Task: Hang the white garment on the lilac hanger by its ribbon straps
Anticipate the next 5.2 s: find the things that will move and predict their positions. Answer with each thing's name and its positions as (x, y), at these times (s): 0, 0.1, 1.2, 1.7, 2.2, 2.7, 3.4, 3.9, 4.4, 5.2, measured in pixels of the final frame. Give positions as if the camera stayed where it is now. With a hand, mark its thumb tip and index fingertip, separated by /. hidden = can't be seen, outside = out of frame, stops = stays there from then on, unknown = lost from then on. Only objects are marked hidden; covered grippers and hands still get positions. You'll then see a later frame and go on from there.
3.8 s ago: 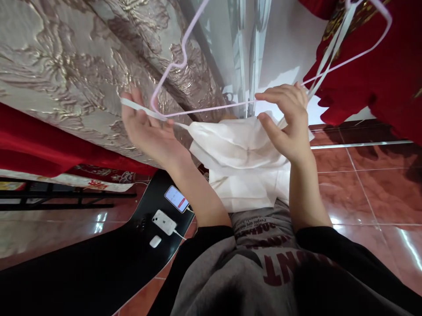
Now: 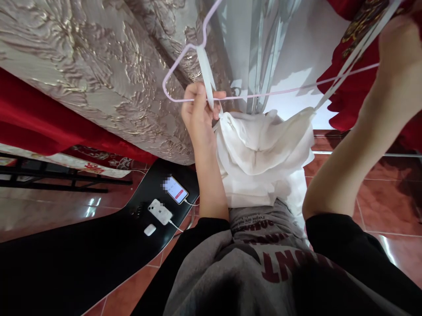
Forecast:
lilac plastic hanger: (290, 46) (285, 47) (265, 51) (256, 52) (275, 51) (288, 52) (278, 56) (274, 53) (283, 53) (290, 51)
white garment with ribbon straps: (262, 158) (263, 159) (260, 158) (257, 157) (264, 158) (246, 158) (250, 158) (268, 158) (258, 158) (259, 156)
left hand: (199, 86)/(207, 92) (206, 93)/(208, 90) (204, 82)/(213, 85) (200, 77)/(207, 84) (215, 88)/(221, 88) (153, 93)/(157, 81) (180, 80)/(194, 86) (183, 84)/(200, 90) (204, 92)/(216, 94) (73, 51)/(148, 22)

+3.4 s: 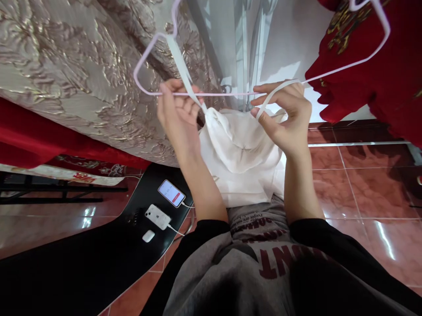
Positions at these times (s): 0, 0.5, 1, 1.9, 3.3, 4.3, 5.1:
lilac plastic hanger: (262, 48) (258, 46) (267, 45) (275, 42) (255, 38) (260, 42) (269, 44)
white garment with ribbon straps: (243, 156) (260, 155) (251, 156) (250, 155) (254, 152) (247, 156) (256, 156)
left hand: (162, 80)/(177, 85) (166, 83)/(184, 89) (189, 91)/(202, 92) (27, 51)/(111, 14) (180, 87)/(184, 84) (141, 46)/(159, 43) (156, 81)/(130, 60)
right hand: (252, 111)/(253, 110) (364, 43)/(374, 15) (277, 68)/(268, 58) (258, 113)/(251, 97) outside (283, 95)/(274, 100) (335, 81)/(386, 32)

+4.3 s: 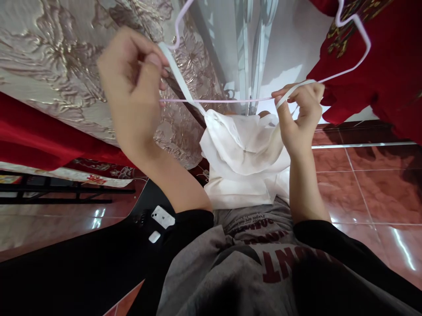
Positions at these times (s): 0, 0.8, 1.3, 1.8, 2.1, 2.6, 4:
lilac plastic hanger: (257, 53) (266, 53) (269, 54) (264, 61) (266, 56) (245, 60) (255, 54)
white garment with ribbon straps: (247, 158) (257, 158) (255, 158) (251, 159) (248, 157) (244, 159) (257, 158)
left hand: (151, 61)/(166, 59) (163, 91)/(141, 74) (178, 93)/(167, 88) (183, 95)/(134, 71) (144, 79)/(157, 63) (168, 113)/(169, 122) (184, 97)/(193, 101)
right hand: (280, 100)/(273, 104) (330, 85)/(375, 39) unknown

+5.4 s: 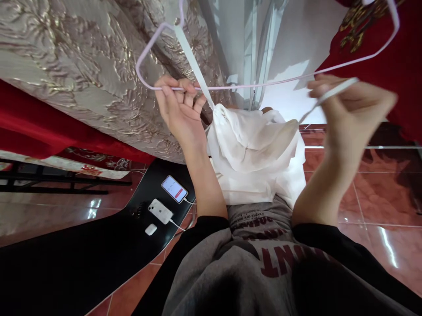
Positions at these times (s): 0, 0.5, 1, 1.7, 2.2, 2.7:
lilac plastic hanger: (267, 42) (267, 43) (273, 45) (282, 50) (283, 48) (263, 40)
left hand: (163, 86)/(174, 88) (164, 85)/(173, 90) (169, 92)/(180, 96) (191, 108)/(207, 109) (114, 81)/(112, 59) (176, 63)/(186, 84)

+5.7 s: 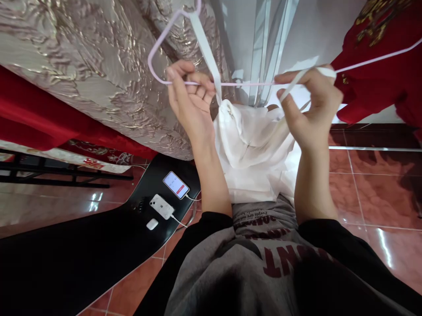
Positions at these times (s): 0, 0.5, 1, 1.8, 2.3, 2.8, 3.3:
white garment with ribbon straps: (257, 154) (269, 151) (264, 150) (257, 150) (264, 152) (265, 153) (267, 153)
left hand: (164, 72)/(186, 72) (168, 67)/(184, 75) (193, 76)/(209, 86) (126, 76)/(134, 41) (195, 74)/(213, 72) (192, 74)/(211, 69) (202, 76)/(220, 73)

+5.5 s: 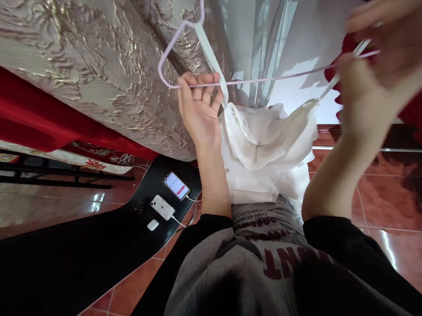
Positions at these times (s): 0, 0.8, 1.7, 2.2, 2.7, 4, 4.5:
lilac plastic hanger: (287, 39) (300, 43) (292, 43) (293, 42) (298, 45) (291, 38) (286, 39)
white garment with ribbon straps: (265, 154) (251, 152) (261, 154) (267, 151) (271, 155) (260, 154) (271, 155)
left hand: (178, 82)/(192, 86) (137, 84)/(122, 43) (172, 83)/(180, 84) (172, 81)/(178, 81) (179, 82)/(183, 82) (156, 48)/(159, 53) (167, 76)/(176, 82)
right hand: (334, 48)/(331, 24) (276, 94)/(267, 89) (325, 92)/(317, 86) unknown

